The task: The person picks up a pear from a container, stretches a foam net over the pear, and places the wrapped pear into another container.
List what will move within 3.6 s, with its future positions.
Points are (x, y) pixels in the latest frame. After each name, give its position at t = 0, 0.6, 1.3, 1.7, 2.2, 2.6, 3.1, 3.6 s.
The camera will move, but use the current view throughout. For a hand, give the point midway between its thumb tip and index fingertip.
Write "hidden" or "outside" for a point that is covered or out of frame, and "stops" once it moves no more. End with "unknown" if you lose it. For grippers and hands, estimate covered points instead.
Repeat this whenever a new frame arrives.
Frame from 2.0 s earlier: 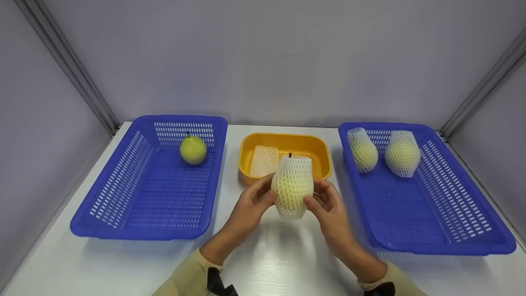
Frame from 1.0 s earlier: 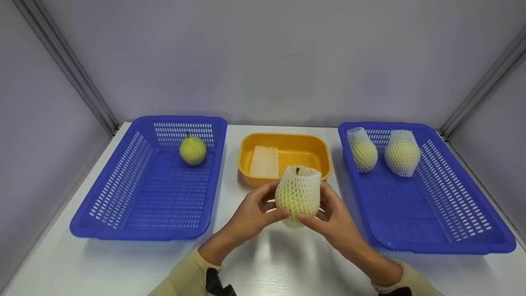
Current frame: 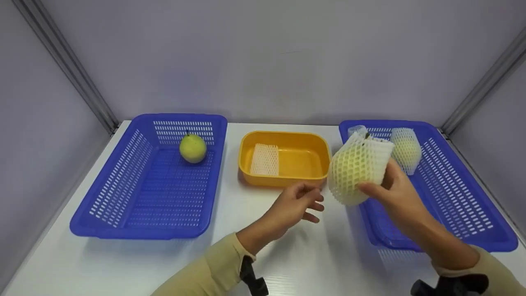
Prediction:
pear wrapped in white foam net: (358, 169) (396, 134) (378, 173) (374, 175) stops
left hand: (322, 190) (373, 225) (375, 229) (374, 229) (375, 230) (375, 229) (365, 217) (334, 172)
right hand: (361, 162) (395, 131) (375, 169) (371, 173) (369, 176) (370, 171) (379, 150) (358, 141)

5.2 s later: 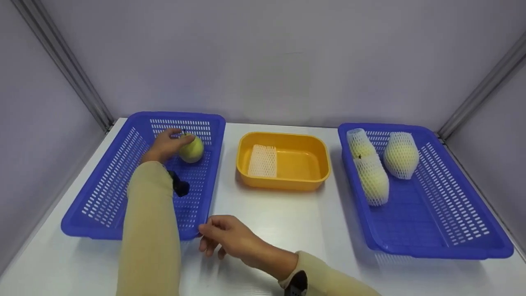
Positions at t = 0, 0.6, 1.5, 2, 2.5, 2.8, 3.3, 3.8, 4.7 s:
yellow-green pear: (191, 149) (190, 148) (189, 147) (187, 148) (182, 141) (181, 131) (186, 122) (188, 125) (252, 177)
left hand: (189, 132) (192, 141) (193, 139) (190, 141) (185, 132) (184, 120) (191, 112) (194, 115) (259, 167)
right hand: (204, 231) (201, 231) (200, 233) (202, 232) (202, 231) (203, 232) (214, 223) (238, 205) (258, 174)

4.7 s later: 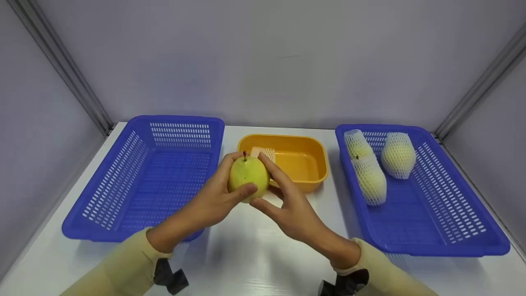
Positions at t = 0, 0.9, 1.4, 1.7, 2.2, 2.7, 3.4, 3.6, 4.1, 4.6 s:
yellow-green pear: (249, 178) (278, 241) (280, 241) (280, 239) (279, 231) stops
left hand: (257, 168) (277, 235) (278, 236) (279, 232) (278, 226) (275, 221) (254, 174) (247, 157) (261, 126) (262, 141)
right hand: (255, 175) (281, 238) (284, 239) (284, 236) (285, 228) (298, 203) (308, 183) stops

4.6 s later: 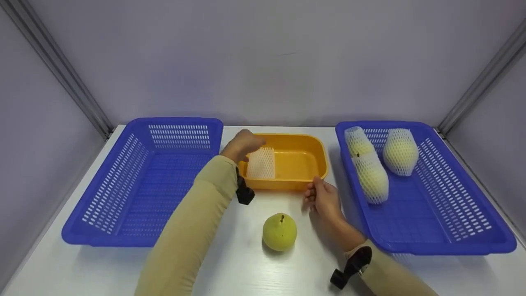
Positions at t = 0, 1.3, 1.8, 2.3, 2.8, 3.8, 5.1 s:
white foam net sleeve: (261, 163) (264, 156) (261, 140) (270, 134) (286, 172) (287, 215) (280, 231)
left hand: (261, 140) (256, 151) (256, 138) (265, 133) (286, 176) (278, 193) (268, 217)
right hand: (312, 180) (309, 182) (310, 183) (295, 184) (294, 193) (282, 202) (296, 220)

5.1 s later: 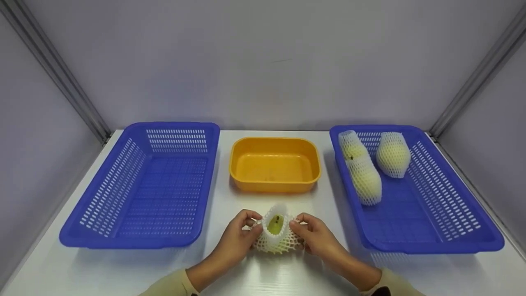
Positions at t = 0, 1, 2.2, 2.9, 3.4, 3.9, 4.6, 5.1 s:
yellow-green pear: (276, 233) (276, 232) (275, 233) (276, 236) (277, 214) (282, 198) stops
white foam net sleeve: (276, 232) (275, 228) (275, 231) (276, 234) (277, 214) (282, 197) stops
left hand: (264, 219) (268, 223) (274, 222) (273, 229) (274, 204) (277, 190) (270, 187) (272, 191)
right hand: (292, 222) (285, 219) (282, 224) (281, 229) (284, 207) (292, 195) stops

